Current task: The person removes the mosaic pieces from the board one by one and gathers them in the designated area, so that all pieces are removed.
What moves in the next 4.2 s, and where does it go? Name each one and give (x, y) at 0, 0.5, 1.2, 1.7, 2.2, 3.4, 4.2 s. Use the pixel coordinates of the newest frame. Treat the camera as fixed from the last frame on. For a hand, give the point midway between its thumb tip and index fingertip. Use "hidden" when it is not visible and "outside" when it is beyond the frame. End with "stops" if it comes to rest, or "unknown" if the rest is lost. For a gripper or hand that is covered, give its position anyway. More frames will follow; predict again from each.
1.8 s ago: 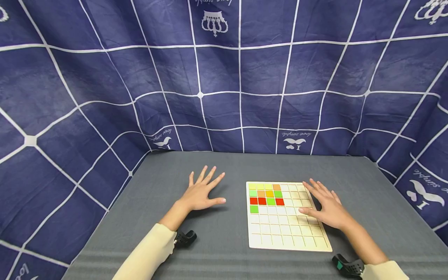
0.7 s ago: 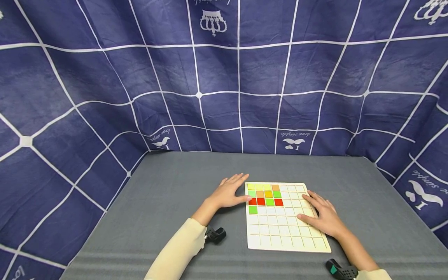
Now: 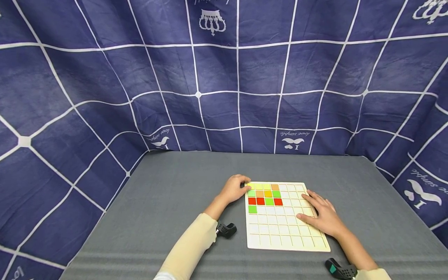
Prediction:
yellow square mosaic tile: (251, 187) (251, 187) (252, 186) (251, 186) (251, 185) (241, 184) (238, 187)
left hand: (249, 186) (249, 186) (249, 187) (249, 187) (248, 184) (237, 184) (235, 186)

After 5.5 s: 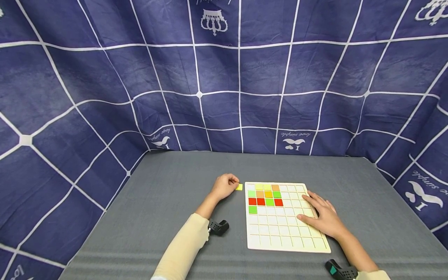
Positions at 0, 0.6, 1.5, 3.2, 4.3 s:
yellow square mosaic tile: (260, 187) (260, 187) (260, 187) (260, 187) (245, 184)
left hand: (236, 185) (245, 184) (252, 186) (256, 185) (241, 181)

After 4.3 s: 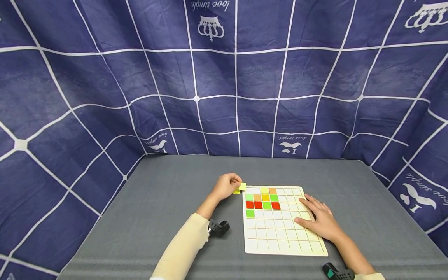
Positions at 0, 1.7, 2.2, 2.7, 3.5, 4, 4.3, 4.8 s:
yellow square mosaic tile: (242, 187) (228, 190) stops
left hand: (238, 185) (223, 188) (223, 188) (224, 186) (234, 185) (241, 186) (245, 187) (252, 189)

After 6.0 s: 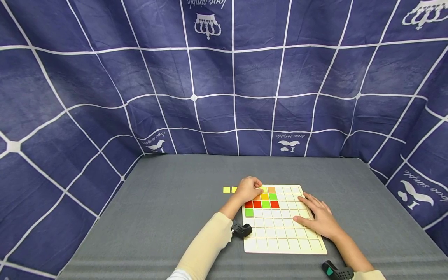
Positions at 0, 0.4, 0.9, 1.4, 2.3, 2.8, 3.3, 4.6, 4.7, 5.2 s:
yellow square mosaic tile: (264, 189) (265, 189) (263, 188) (265, 189) (253, 186) (247, 185) (241, 186) (229, 185) (229, 186) (224, 187)
left hand: (261, 190) (262, 191) (262, 190) (262, 187) (251, 184) (244, 184) (238, 184) (225, 185) (225, 185) (219, 186)

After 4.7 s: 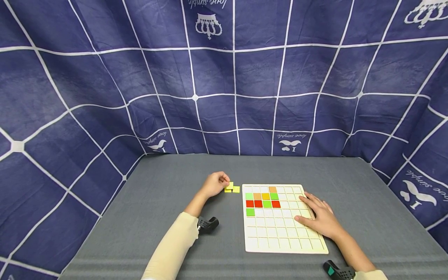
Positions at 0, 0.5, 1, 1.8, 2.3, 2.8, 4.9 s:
yellow square mosaic tile: (230, 185) (225, 187) (218, 188) stops
left hand: (226, 185) (221, 185) (214, 187) (214, 187) (215, 186) (220, 183) (251, 185)

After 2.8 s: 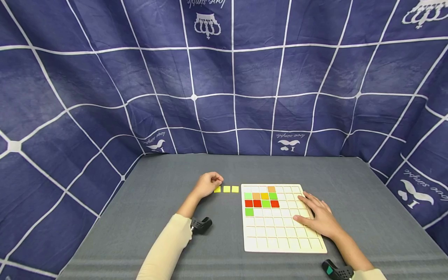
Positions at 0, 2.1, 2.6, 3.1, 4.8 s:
left hand: (219, 183) (250, 185) (260, 185) (266, 186) (271, 189)

